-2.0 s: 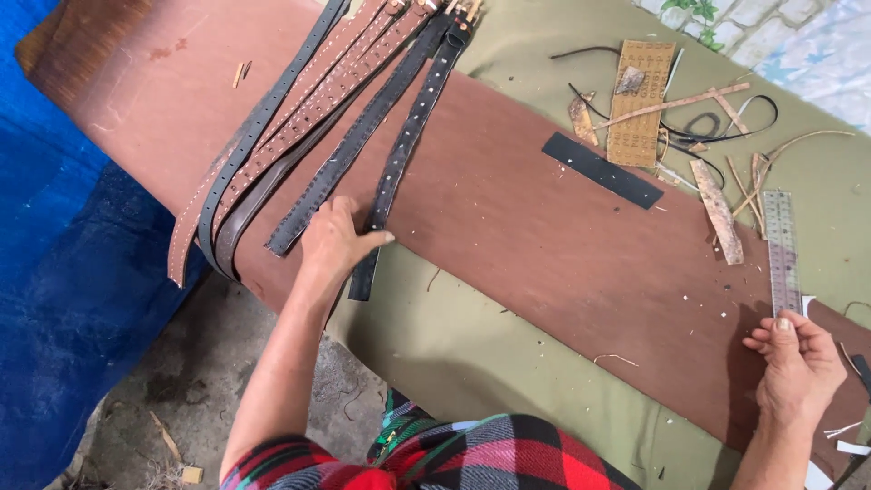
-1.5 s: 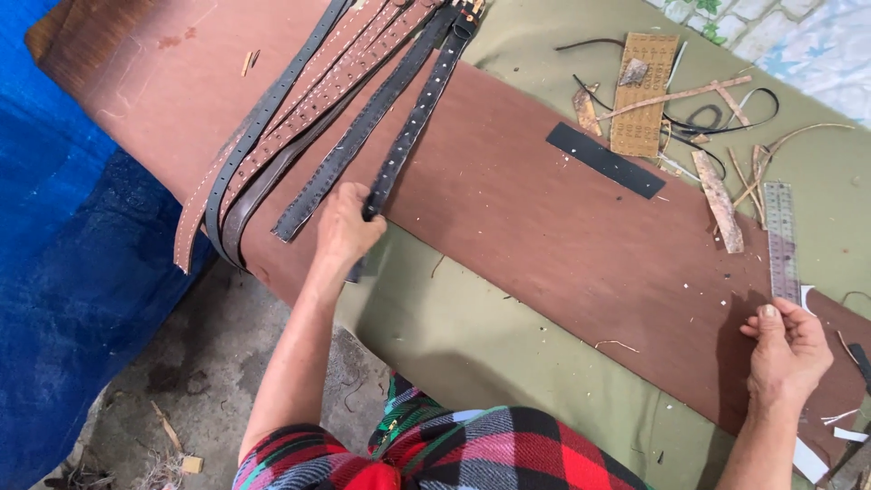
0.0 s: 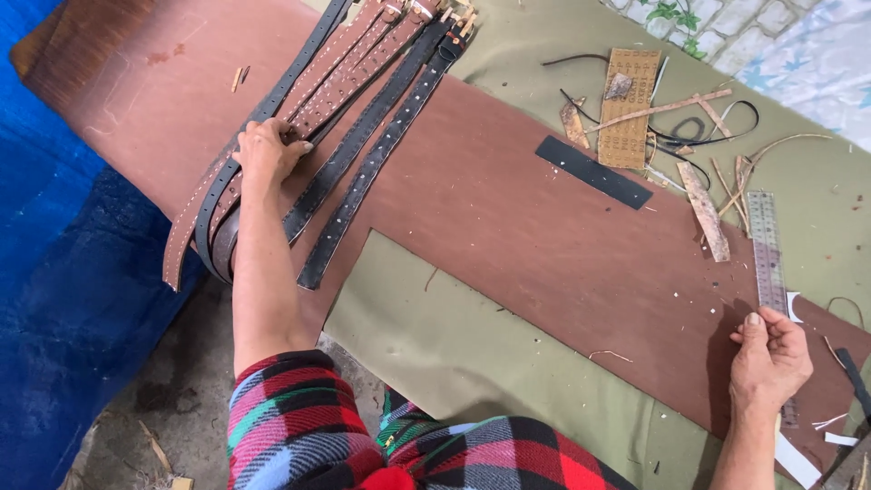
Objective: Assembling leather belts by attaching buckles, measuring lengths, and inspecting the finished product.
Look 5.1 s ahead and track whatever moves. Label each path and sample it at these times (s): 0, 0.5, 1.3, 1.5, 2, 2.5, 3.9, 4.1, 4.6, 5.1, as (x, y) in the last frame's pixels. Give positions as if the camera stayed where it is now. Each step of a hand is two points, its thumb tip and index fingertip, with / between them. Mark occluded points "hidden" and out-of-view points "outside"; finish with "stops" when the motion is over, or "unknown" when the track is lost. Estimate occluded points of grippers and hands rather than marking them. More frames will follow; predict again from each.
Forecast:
brown leather belt with white stitching and punched holes: (297, 125) (297, 124) (198, 12) outside outside (699, 359) (603, 290) (618, 293) (618, 293) (598, 294)
left hand: (309, 143)/(297, 134) (307, 131)/(293, 131) (175, 22)/(177, 6) outside outside/(867, 446) (523, 394)/(534, 373) (444, 271)/(442, 258) stops
right hand: (757, 316)/(763, 311) (757, 316)/(764, 310) (758, 319)/(764, 314) (749, 326)/(762, 323) (857, 411)/(688, 300) (830, 326)/(826, 323) (632, 326)/(688, 292) (681, 335)/(741, 316) (689, 337)/(748, 319) (561, 323)/(597, 277)

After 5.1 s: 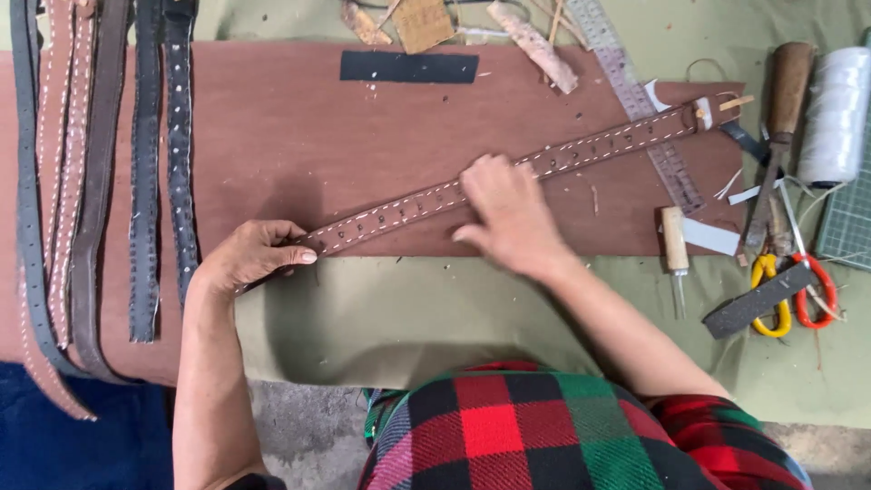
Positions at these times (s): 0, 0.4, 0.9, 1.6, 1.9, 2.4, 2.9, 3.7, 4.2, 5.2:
brown leather belt with white stitching and punched holes: (470, 191) (479, 183) (476, 191) (476, 191) (473, 192) (470, 181) (457, 143) (465, 140) (457, 142) (449, 147)
left hand: (321, 259)/(314, 246) (314, 256)/(308, 245) (307, 261)/(310, 265) (306, 257)/(314, 245) (316, 272)/(327, 256) (322, 297)/(334, 275) (299, 190)/(298, 178) (294, 190)/(293, 181) (288, 199)/(287, 186) (329, 228)/(275, 195)
right hand: (457, 236)/(463, 174) (673, 151)/(686, 146) (623, 159)/(611, 167) (623, 161)/(625, 159) (615, 152)/(603, 157) (566, 150)/(550, 156) (542, 147)/(552, 118) (558, 158)/(598, 113) (517, 162)/(542, 105) (529, 159)/(559, 107)

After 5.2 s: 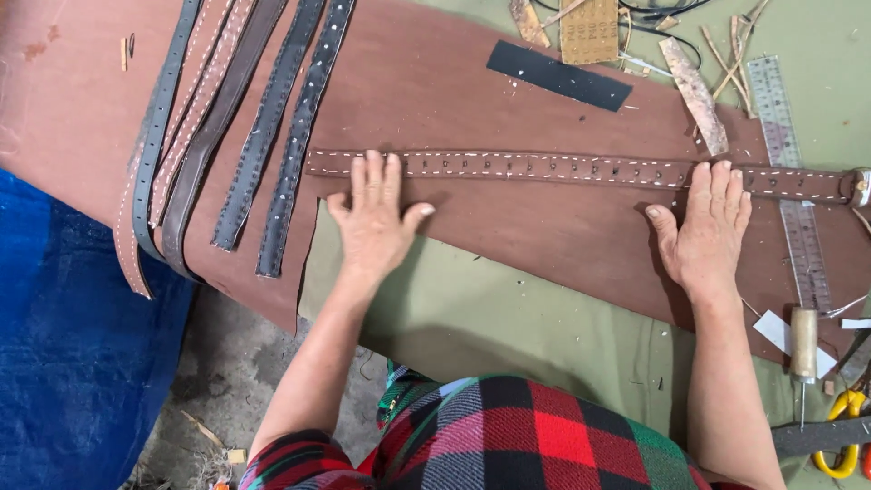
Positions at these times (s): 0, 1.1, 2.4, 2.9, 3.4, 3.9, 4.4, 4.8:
brown leather belt with white stitching and punched holes: (578, 169) (609, 174) (590, 173) (591, 174) (585, 174) (593, 175) (584, 175) (585, 174)
left hand: (429, 205)/(391, 156) (391, 171)/(348, 137) (601, 239)/(583, 169) (412, 178)/(368, 142) (510, 206)/(471, 147) (439, 178)/(402, 127) (567, 210)/(553, 150) (443, 170)/(400, 125)

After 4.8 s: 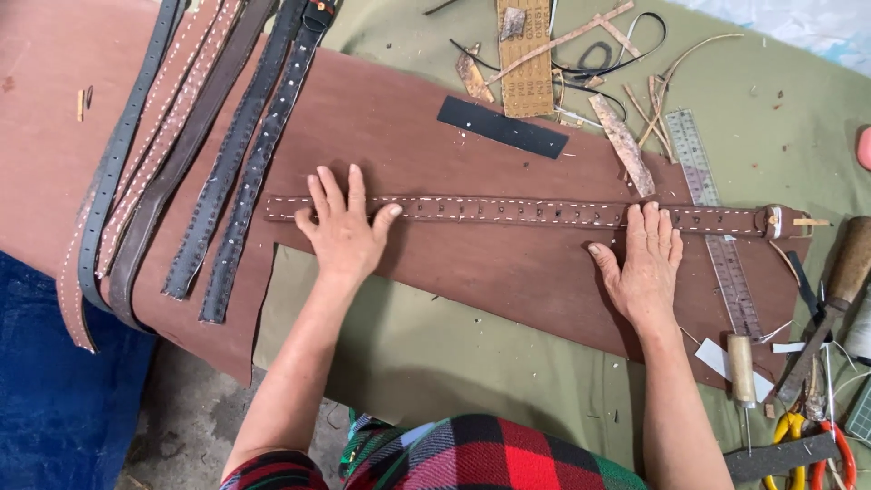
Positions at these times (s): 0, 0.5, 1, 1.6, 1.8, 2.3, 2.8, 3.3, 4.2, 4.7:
brown leather belt with white stitching and punched holes: (531, 212) (528, 211) (533, 209) (531, 208) (531, 208) (528, 208) (530, 209) (526, 206) (547, 232) (538, 231)
left hand: (398, 210)/(355, 169) (548, 272)/(538, 210) (386, 216)/(344, 176) (487, 261)/(474, 205) (438, 237)/(412, 189) (441, 238)/(409, 189) (421, 231)/(401, 190) (356, 209)/(359, 187) (361, 250)/(374, 219) (432, 263)/(425, 217)
right hand: (590, 249)/(634, 209) (590, 249)/(635, 209) (591, 246)/(634, 208) (593, 247)/(636, 207) (594, 246)/(636, 208) (607, 245)/(654, 210) (615, 239)/(635, 213) (674, 223)/(671, 197) (678, 267)/(699, 247) (593, 271)/(638, 228)

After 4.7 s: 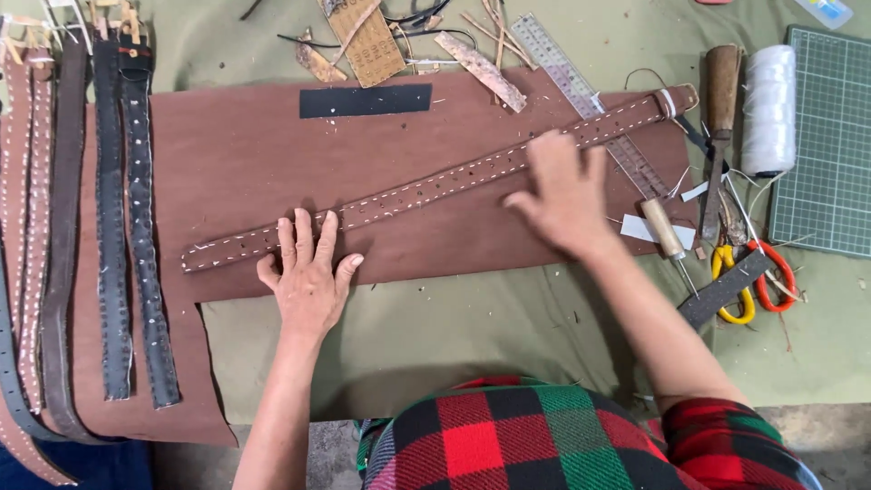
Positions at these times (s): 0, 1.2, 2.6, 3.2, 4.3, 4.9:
left hand: (357, 257)/(332, 217) (332, 256)/(301, 221) (301, 274)/(253, 252) (310, 256)/(264, 228) (373, 253)/(334, 216) (343, 242)/(320, 212)
right hand: (509, 199)/(530, 143) (535, 179)/(570, 128) (540, 180)/(573, 131) (538, 179)/(572, 130) (414, 249)/(424, 179) (543, 174)/(570, 127)

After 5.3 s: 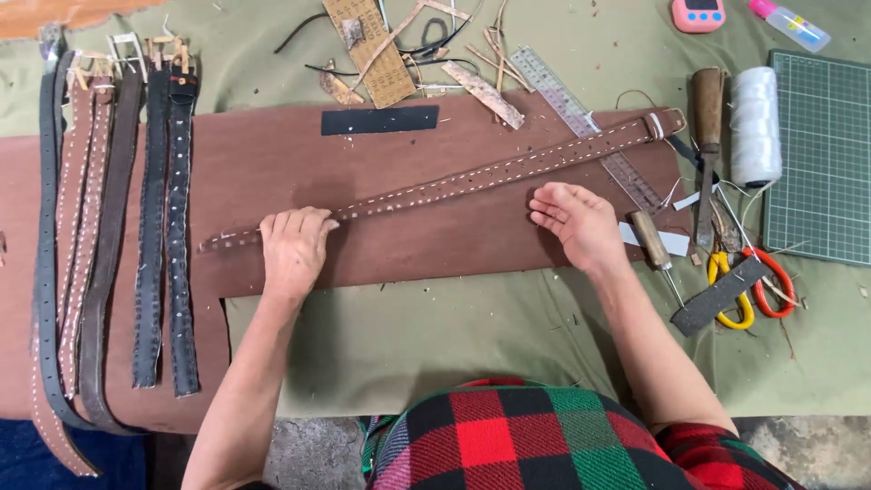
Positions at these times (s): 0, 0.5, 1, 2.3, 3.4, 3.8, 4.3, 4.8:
brown leather belt with white stitching and punched holes: (456, 184) (476, 198) (355, 207) (154, 247) (149, 257) stops
grey-black leather belt with punched holes: (48, 231) (48, 231) (48, 231) (48, 231) (50, 291) (51, 303) (38, 312) (6, 316)
left hand: (336, 225)/(326, 215) (338, 258)/(350, 261) (207, 352)/(223, 342) (113, 364)/(108, 355) (49, 350)/(1, 353) (50, 359)/(33, 349) (33, 353)/(31, 345) outside
right hand: (556, 189)/(547, 185) (582, 149)/(552, 171) (440, 72)/(452, 54) (369, 232)/(370, 231) (456, 225)/(453, 220) stops

